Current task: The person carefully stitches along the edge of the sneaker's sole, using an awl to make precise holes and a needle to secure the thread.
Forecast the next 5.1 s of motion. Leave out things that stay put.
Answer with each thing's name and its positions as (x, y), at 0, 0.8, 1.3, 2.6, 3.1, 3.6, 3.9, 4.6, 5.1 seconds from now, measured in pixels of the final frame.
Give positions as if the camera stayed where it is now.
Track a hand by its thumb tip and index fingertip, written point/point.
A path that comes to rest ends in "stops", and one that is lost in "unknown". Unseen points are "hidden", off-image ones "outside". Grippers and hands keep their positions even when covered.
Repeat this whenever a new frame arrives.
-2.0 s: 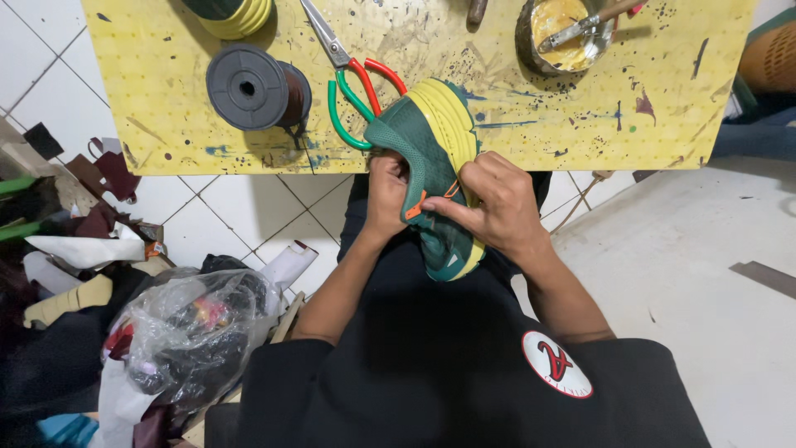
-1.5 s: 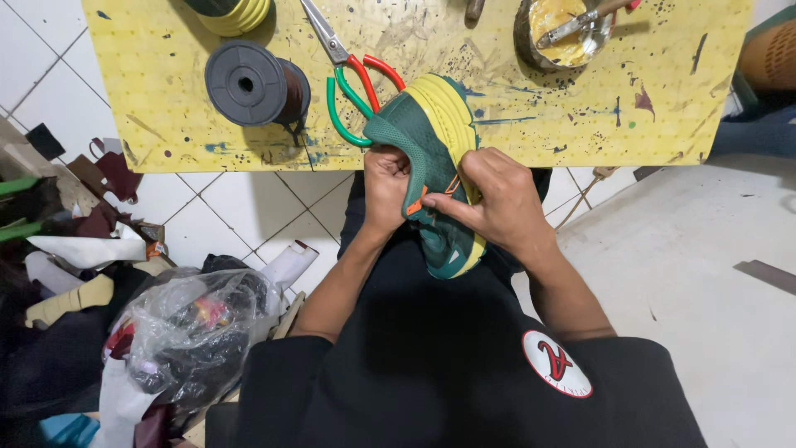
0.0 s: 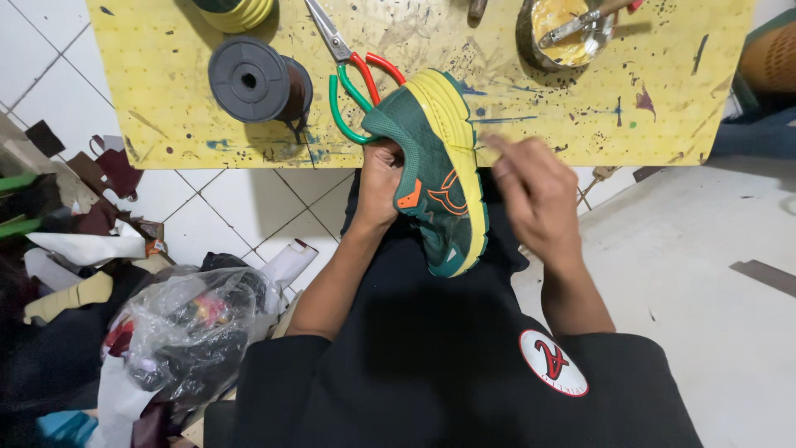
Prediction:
needle with dark thread: (466, 148) (455, 148) hidden hidden hidden hidden (482, 141) (458, 148) (455, 162)
left hand: (438, 156)/(438, 151) (437, 152)/(437, 149) (436, 151)/(435, 149) (373, 145)/(382, 145) (450, 160)/(440, 162) (449, 167)/(435, 158) (439, 167)/(424, 168) (437, 161)/(429, 160) (437, 163)/(435, 163)
right hand: (501, 161)/(488, 138) (468, 163)/(457, 154) (468, 159)/(458, 164) (470, 150)/(469, 151) (482, 150)/(483, 161) (475, 162)/(474, 159) (530, 148)/(506, 144) (486, 181)/(461, 126) (468, 153)/(461, 146)

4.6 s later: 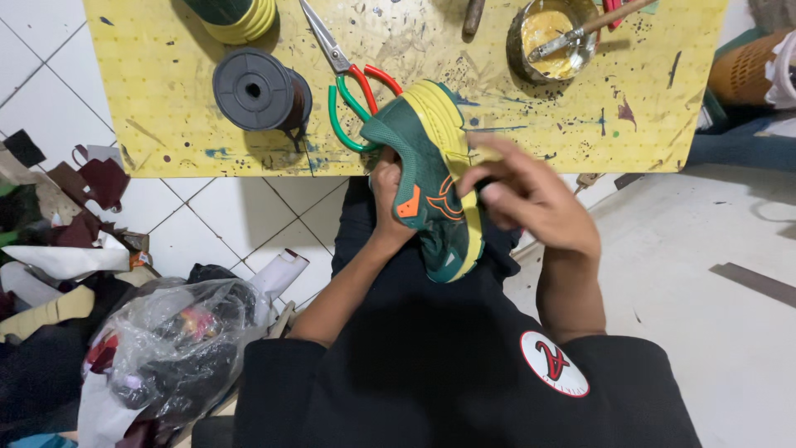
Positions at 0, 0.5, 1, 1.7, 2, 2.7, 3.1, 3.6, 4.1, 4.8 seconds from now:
needle with dark thread: (459, 157) (456, 170) (453, 182) (471, 155) (479, 144) (471, 154) (472, 159) (463, 168) (462, 164) (460, 159)
left hand: (434, 170)/(427, 169) (435, 172)/(432, 172) (433, 174)/(428, 179) (446, 179)/(439, 172) (444, 182)/(436, 173) (435, 175)/(426, 178) (432, 180)/(417, 187) (399, 155)/(407, 158) (408, 157)/(416, 146) (436, 169)/(421, 146)
right hand: (486, 189)/(461, 136) (468, 162)/(460, 155) (468, 159)/(460, 156) (469, 154)/(473, 168) (523, 133)/(527, 137) (773, 185)/(762, 157) (492, 177)/(487, 190) (432, 199)/(472, 172) (436, 195)/(474, 178) (487, 164)/(479, 156)

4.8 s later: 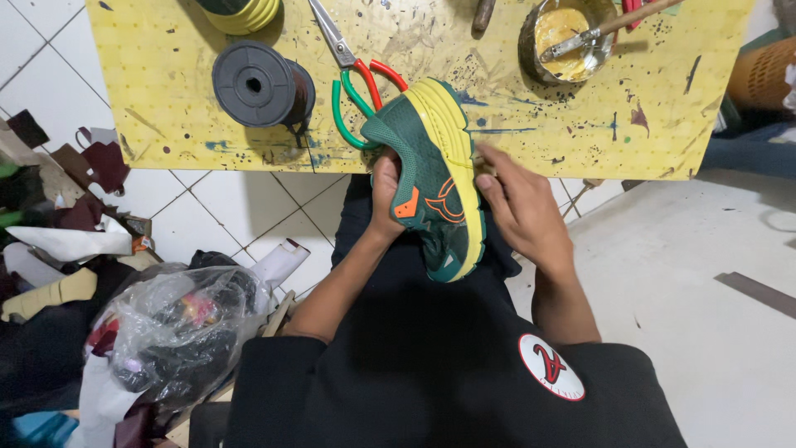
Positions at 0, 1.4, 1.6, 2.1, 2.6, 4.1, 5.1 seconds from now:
left hand: (438, 171)/(424, 146) (443, 176)/(437, 175) (444, 173)/(439, 174) (443, 175)/(435, 171) (445, 178)/(434, 173) (435, 177)/(422, 178) (443, 174)/(431, 172)
right hand: (490, 169)/(483, 160) (436, 199)/(487, 217) (436, 199)/(490, 216) (561, 150)/(541, 133) (473, 180)/(460, 169) (461, 168)/(479, 172) (472, 172)/(471, 174)

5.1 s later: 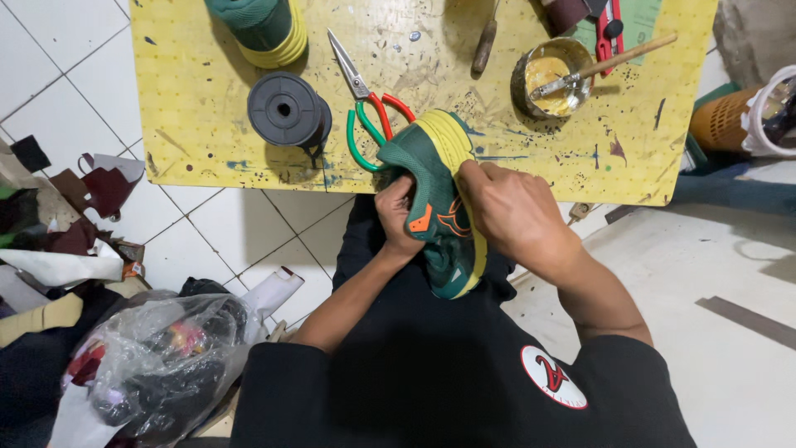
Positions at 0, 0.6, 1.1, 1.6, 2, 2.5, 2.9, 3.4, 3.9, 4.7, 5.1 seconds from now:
needle with dark thread: hidden hidden (461, 190) (461, 180) hidden hidden hidden hidden hidden (479, 174) (465, 182)
left hand: (448, 190)/(437, 189) (450, 188)/(439, 189) (453, 192)/(436, 185) (451, 202)/(436, 185) (456, 202)/(443, 188) (425, 194)/(426, 188) (421, 176)/(424, 168) (459, 186)/(446, 169) (454, 196)/(437, 178) (448, 192)/(439, 188) (453, 190)/(443, 188)
right hand: (476, 186)/(475, 189) (468, 188)/(468, 189) (480, 202)/(463, 192) (480, 193)/(464, 185) (467, 192)/(472, 184) (470, 180)/(477, 182) (490, 183)/(478, 176) (489, 178)/(485, 181) (490, 184)/(484, 186) (508, 180)/(498, 181) (475, 181)/(471, 189)

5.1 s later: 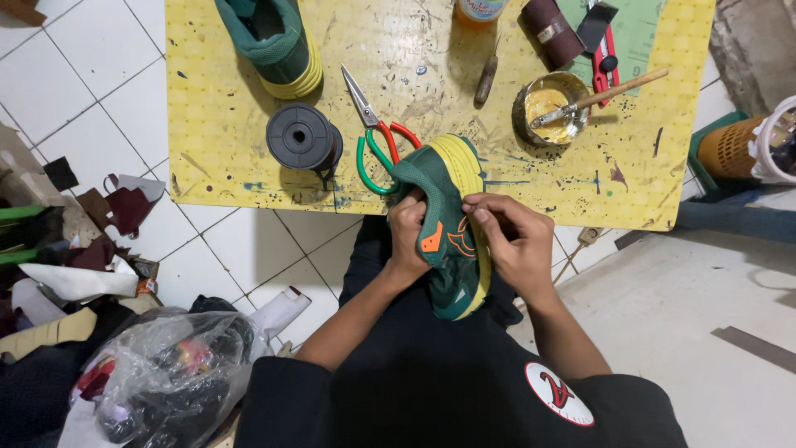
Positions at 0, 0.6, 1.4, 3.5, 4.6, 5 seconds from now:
left hand: (456, 215)/(446, 213) (462, 215)/(450, 199) (465, 215)/(451, 196) (459, 233)/(451, 222) (426, 210)/(424, 192) (452, 220)/(440, 196)
right hand: (475, 207)/(471, 214) (473, 201)/(471, 209) (476, 209)/(472, 200) (709, 231)/(724, 188) (470, 208)/(470, 201) (483, 220)/(480, 229)

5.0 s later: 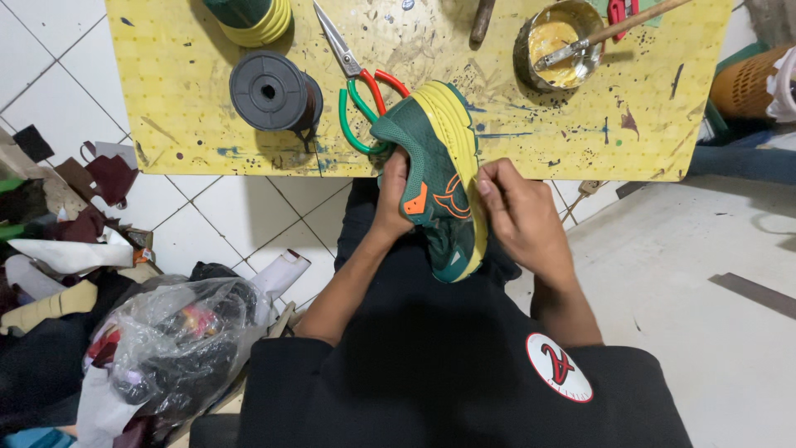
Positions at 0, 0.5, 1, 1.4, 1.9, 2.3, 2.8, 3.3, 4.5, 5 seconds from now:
needle with dark thread: (474, 178) hidden hidden hidden hidden (462, 164) (462, 163) (462, 164) hidden hidden
left hand: (449, 178)/(435, 152) (448, 188)/(429, 173) (440, 186)/(428, 186) (446, 183)/(431, 189) (439, 168)/(442, 167) (449, 180)/(439, 172) (450, 177)/(440, 170) (449, 180)/(438, 170) (443, 177)/(433, 174) (410, 158)/(417, 149)
right hand: (482, 179)/(479, 189) (438, 200)/(471, 184) (435, 195)/(474, 196) (438, 195)/(476, 190) (563, 150)/(553, 115) (472, 178)/(463, 168) (476, 173)/(465, 166) (479, 173)/(465, 167) (465, 173)/(466, 164) (477, 166)/(473, 164)

